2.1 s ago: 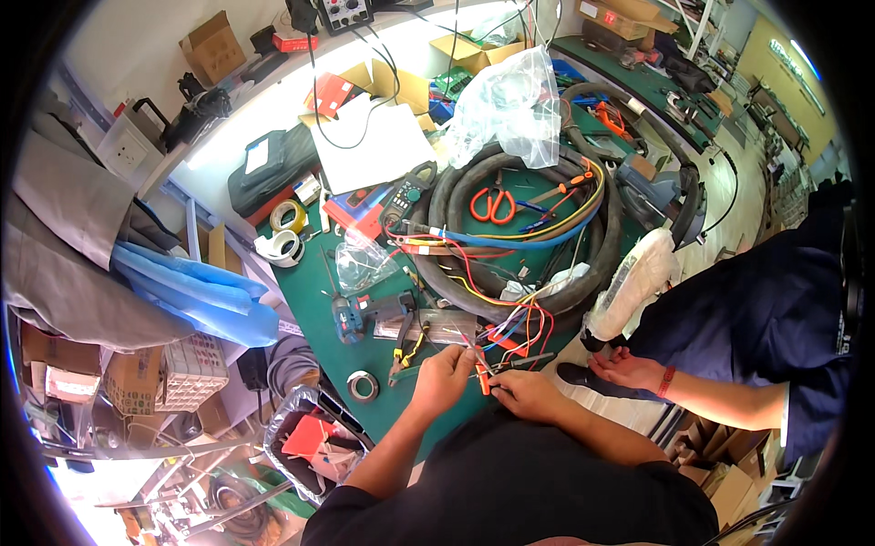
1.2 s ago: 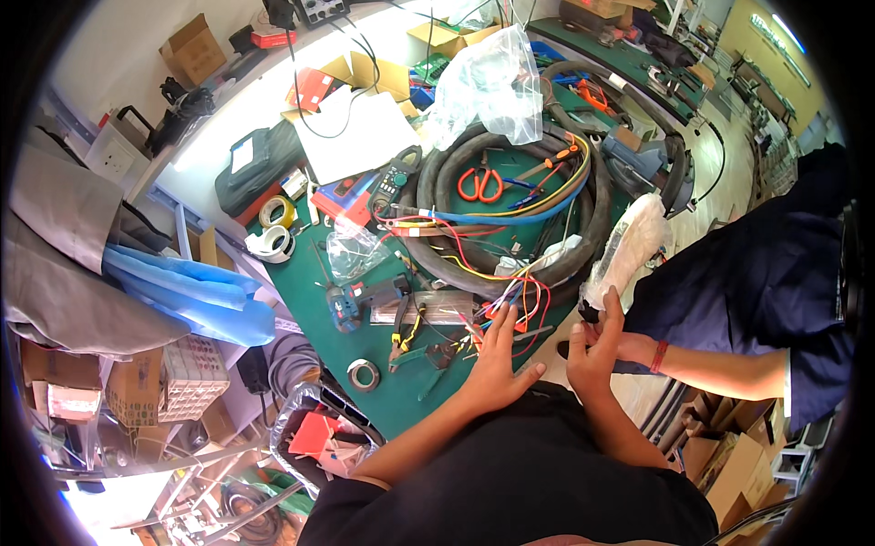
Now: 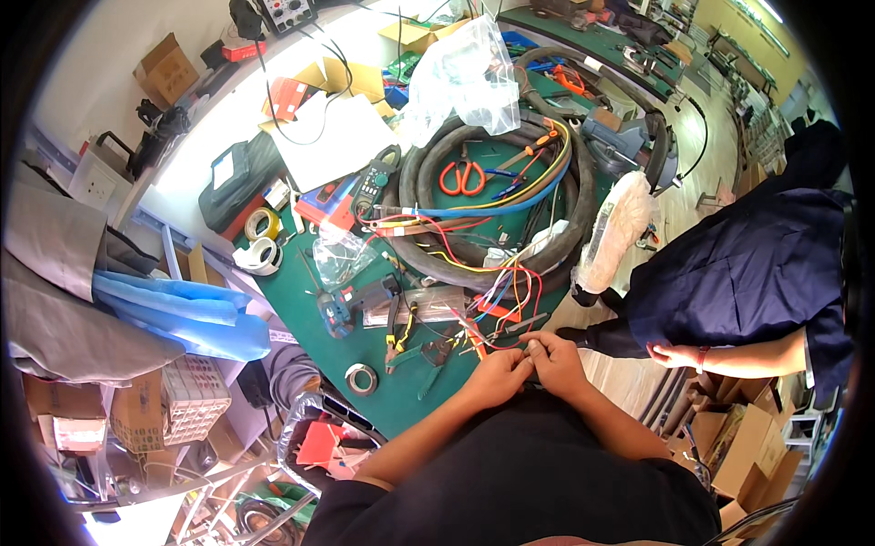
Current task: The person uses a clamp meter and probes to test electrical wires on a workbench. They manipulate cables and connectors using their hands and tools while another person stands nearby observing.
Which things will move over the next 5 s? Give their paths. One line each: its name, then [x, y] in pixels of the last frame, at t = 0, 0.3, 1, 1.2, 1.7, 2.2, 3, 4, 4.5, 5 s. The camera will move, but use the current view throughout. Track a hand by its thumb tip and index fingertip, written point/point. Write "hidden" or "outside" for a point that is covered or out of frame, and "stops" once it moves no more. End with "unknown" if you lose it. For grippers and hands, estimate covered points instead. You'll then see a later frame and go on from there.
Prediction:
small clear plastic bag: hidden hidden hidden hidden [544, 350] [559, 353] [559, 370] hidden hidden hidden
left hand: [535, 360]/[527, 374] [531, 362]/[526, 373] [530, 362]/[523, 351] [532, 364]/[526, 352] [530, 364]/[530, 354] [531, 363]/[530, 353] [533, 354]/[531, 343] [521, 312]/[543, 324] [497, 269]/[562, 279] [489, 274]/[554, 280]
right hand: [533, 342]/[525, 336] [529, 346]/[523, 341] [527, 353]/[522, 341] [529, 356]/[523, 346] [550, 341]/[553, 322] [569, 332]/[574, 314] [581, 332]/[588, 316] [553, 340]/[579, 301] [517, 361]/[519, 334] [523, 353]/[530, 325]

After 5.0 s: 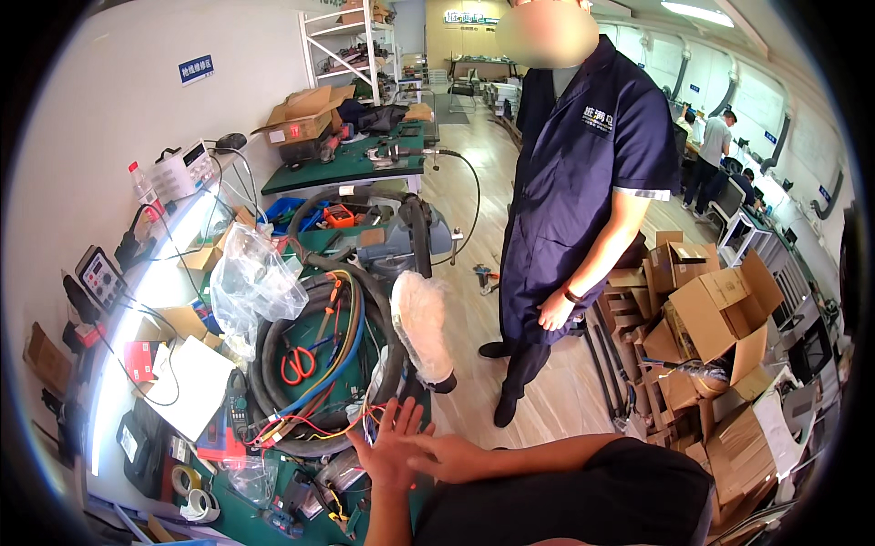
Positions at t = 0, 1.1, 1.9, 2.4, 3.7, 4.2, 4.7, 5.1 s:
green-handled wire stripper: [371, 502] [371, 502] [371, 502] [371, 502] [371, 502] [372, 502] [378, 521] [381, 525]
left hand: [344, 431]/[396, 399] [367, 434]/[408, 411] [402, 474]/[408, 475] [395, 474]/[405, 476] [396, 523]/[366, 518] [395, 519]/[354, 508] [406, 533]/[366, 533] [411, 537]/[368, 539]
right hand: [411, 464]/[405, 441] [426, 477]/[412, 449] [432, 499]/[422, 490] stops

